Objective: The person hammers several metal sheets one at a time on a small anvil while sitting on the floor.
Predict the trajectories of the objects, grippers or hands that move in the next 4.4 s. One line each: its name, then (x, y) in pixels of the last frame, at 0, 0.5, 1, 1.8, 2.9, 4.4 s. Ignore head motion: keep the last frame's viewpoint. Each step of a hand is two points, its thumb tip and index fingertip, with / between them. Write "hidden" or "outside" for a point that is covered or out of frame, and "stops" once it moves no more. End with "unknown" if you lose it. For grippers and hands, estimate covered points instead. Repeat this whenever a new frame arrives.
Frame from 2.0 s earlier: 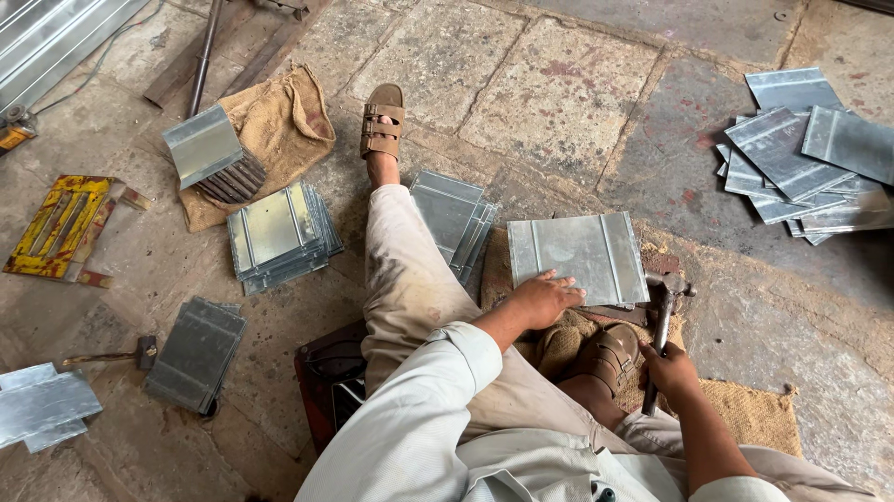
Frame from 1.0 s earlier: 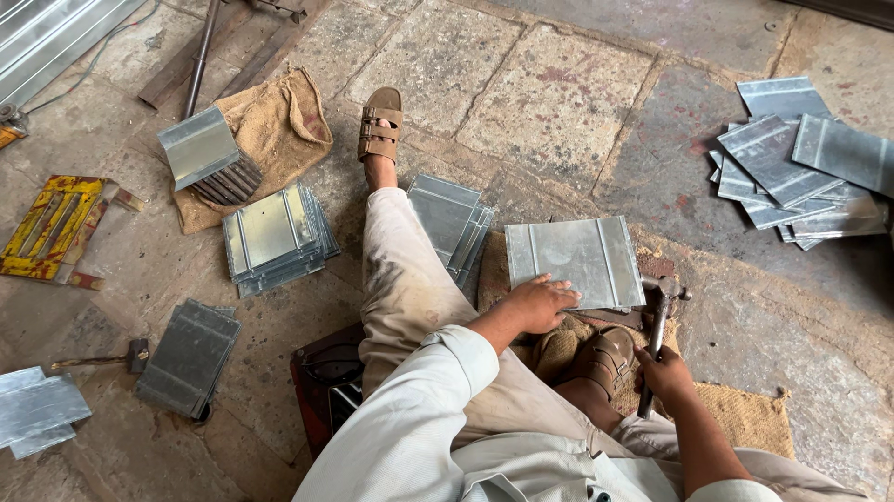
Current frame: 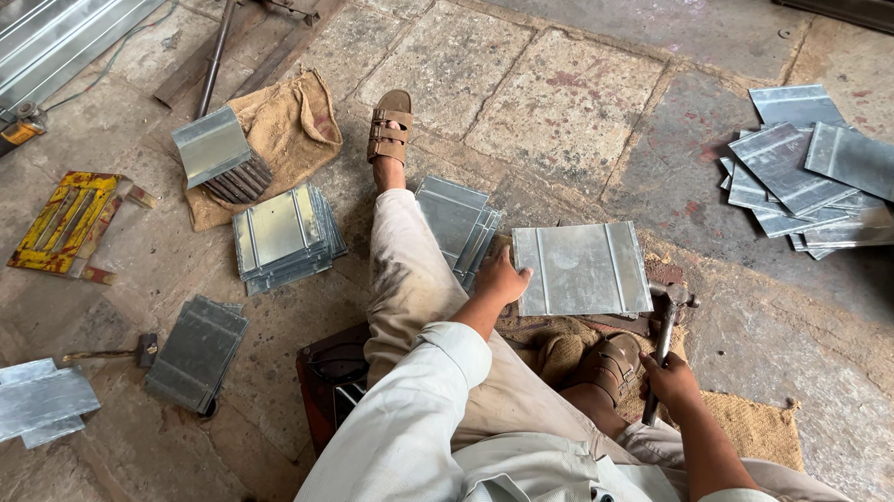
ridged galvanized metal sheet: (580, 269) (576, 269) (563, 270) (552, 276) (553, 286) (550, 280)
ball-peen hammer: (665, 333) (666, 333) (663, 334) (662, 337) outside (890, 219)
left hand: (531, 272)/(504, 245) (528, 274)/(508, 260) (511, 261)/(503, 246) (512, 277)/(483, 253) (531, 276)/(496, 253) (531, 271)/(493, 245)
right hand: (640, 354)/(649, 369) (649, 346)/(654, 357) (646, 349)/(648, 363) (648, 349)/(649, 370) outside (823, 257)/(784, 271)

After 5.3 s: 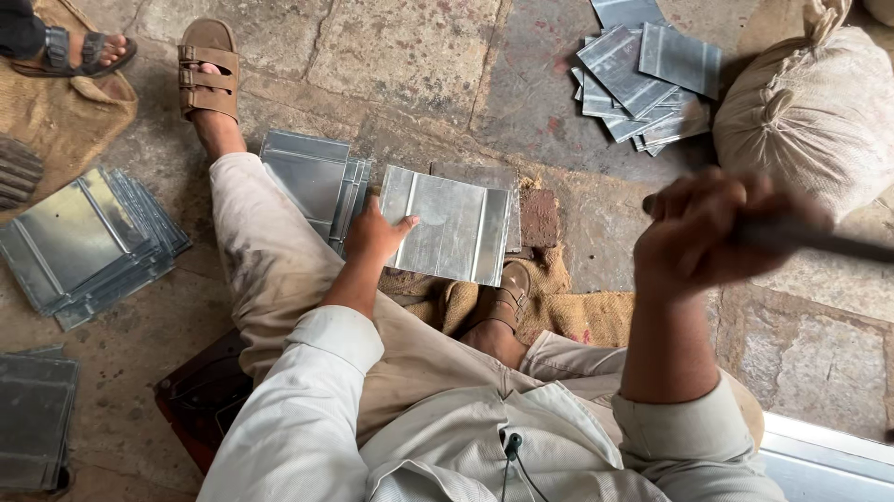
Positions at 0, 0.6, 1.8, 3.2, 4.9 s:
ball-peen hammer: (838, 244) (723, 162) (509, 226) (702, 290) (523, 238)
left hand: (419, 220)/(372, 201) (418, 218)/(369, 196) (416, 217)/(374, 206) (412, 214)/(378, 207) (401, 207)/(375, 200)
right hand: (741, 212)/(730, 202) (705, 171)/(683, 183) (534, 275)/(537, 258) (601, 269)/(595, 275) (540, 294)/(544, 292)

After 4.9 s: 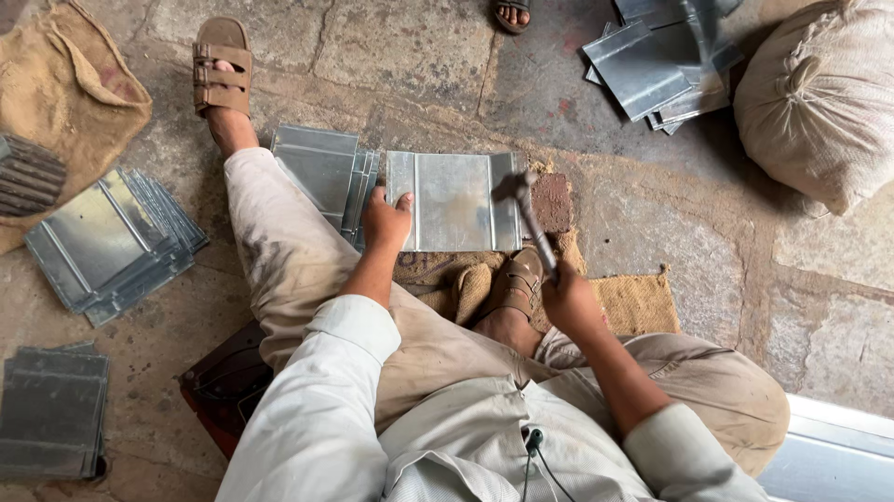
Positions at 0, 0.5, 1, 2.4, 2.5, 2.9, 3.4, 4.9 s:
ball-peen hammer: (532, 223) (825, 327) (688, 179) (545, 211) (602, 174) (684, 285) (830, 248) (739, 262)
left hand: (410, 196)/(384, 191) (407, 194)/(387, 191) (406, 192)/(390, 190) (393, 191)/(383, 195) (393, 190)/(381, 194) (394, 188)/(382, 190) (395, 184)/(384, 187) (423, 191)/(379, 176)
right hand: (551, 279)/(555, 277) (670, 255)/(675, 248) (646, 235)/(641, 249) (565, 275)/(566, 271) (596, 255)/(599, 257) (625, 281)/(611, 272) (666, 245)/(668, 246) (644, 268)/(623, 242)

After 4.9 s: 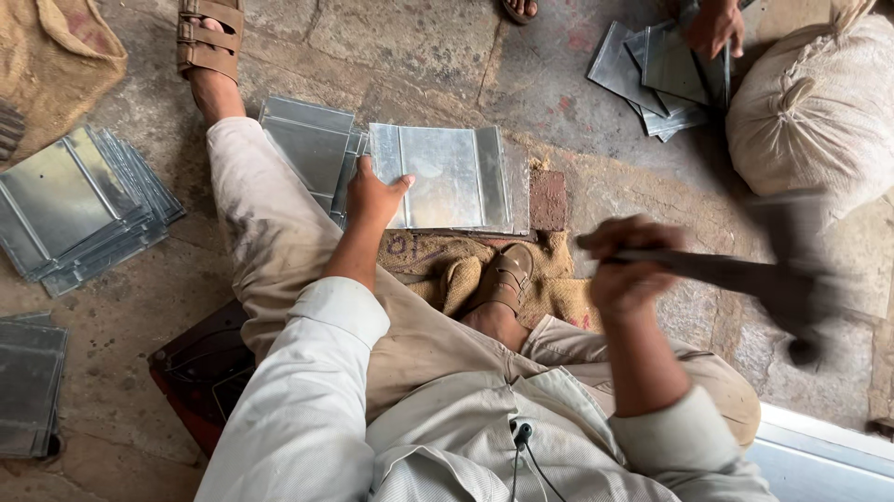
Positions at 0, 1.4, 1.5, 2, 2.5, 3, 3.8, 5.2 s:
ridged galvanized metal sheet: (439, 177) (443, 188) (444, 190) (442, 193) (436, 195) stops
ball-peen hammer: (733, 275) (539, 186) (540, 194) (509, 185) (514, 164) (559, 175) (560, 173) (528, 212)
left hand: (413, 178)/(367, 158) (415, 188)/(372, 158) (415, 189)/(371, 158) (412, 192)/(371, 161) (404, 190)/(377, 169) (393, 186)/(366, 164) (394, 185)/(369, 163) (396, 177)/(379, 160)
right hand: (640, 274)/(619, 247) (539, 224)/(530, 245) (538, 221)/(531, 232) (520, 197)/(521, 217) (526, 187)/(525, 213) (558, 201)/(551, 217) (561, 213)/(548, 230) (542, 239)/(541, 254)

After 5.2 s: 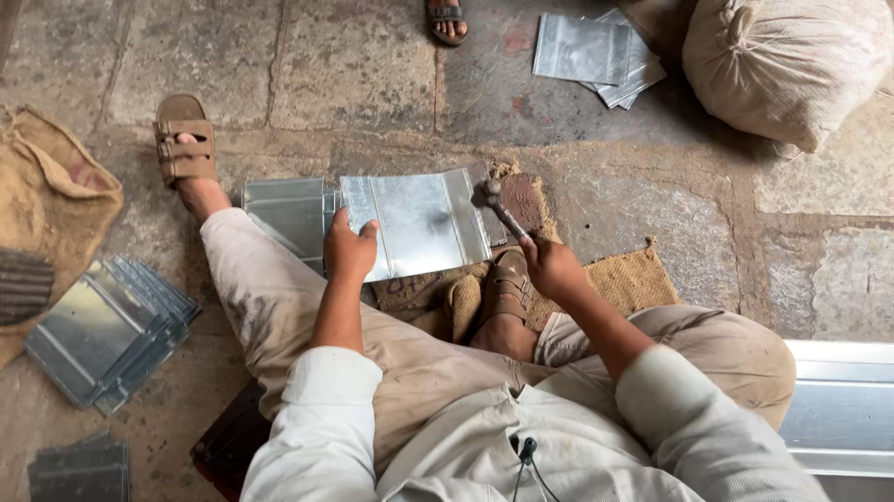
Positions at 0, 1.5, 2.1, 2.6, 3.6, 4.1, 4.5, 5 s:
ridged galvanized metal sheet: (413, 224) (411, 214) (402, 186) (445, 222) (424, 233) (430, 225) (422, 230) (431, 239)
ball-peen hammer: (508, 219) (521, 239) (543, 247) (545, 245) (544, 248) (712, 135) (594, 197) (771, 247)
left hand: (374, 222)/(356, 211) (371, 217)/(356, 208) (358, 210)/(349, 197) (377, 237)/(377, 209) (400, 242)/(356, 240) (413, 237)/(357, 217) (405, 238)/(348, 220) (412, 241)/(359, 229)
right hand: (527, 242)/(534, 255) (531, 264)/(541, 279) (541, 256)/(540, 274) (538, 256)/(540, 273) (538, 261)/(541, 268) (615, 187)/(625, 184) (570, 241)/(572, 236) (603, 185)/(604, 173)

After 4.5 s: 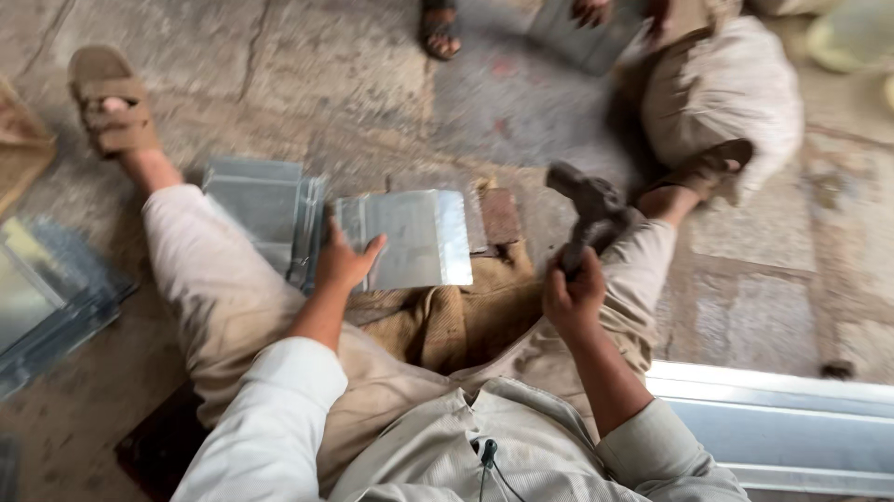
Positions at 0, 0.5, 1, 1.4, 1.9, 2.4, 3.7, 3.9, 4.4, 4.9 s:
ball-peen hammer: (584, 230) (740, 294) (679, 170) (474, 217) (711, 275) (708, 170) (669, 129) (745, 297) (672, 160) (493, 228)
left hand: (386, 245)/(326, 220) (393, 250)/(337, 230) (391, 253)/(337, 235) stops
right hand: (557, 268)/(560, 264) (593, 220)/(595, 209) (647, 180)/(650, 166) (481, 248)/(483, 240) (547, 224)/(551, 215) (682, 184)/(682, 168) (620, 214)/(613, 204) (577, 236)/(577, 236) (634, 195)/(639, 180) (507, 265)/(508, 260)

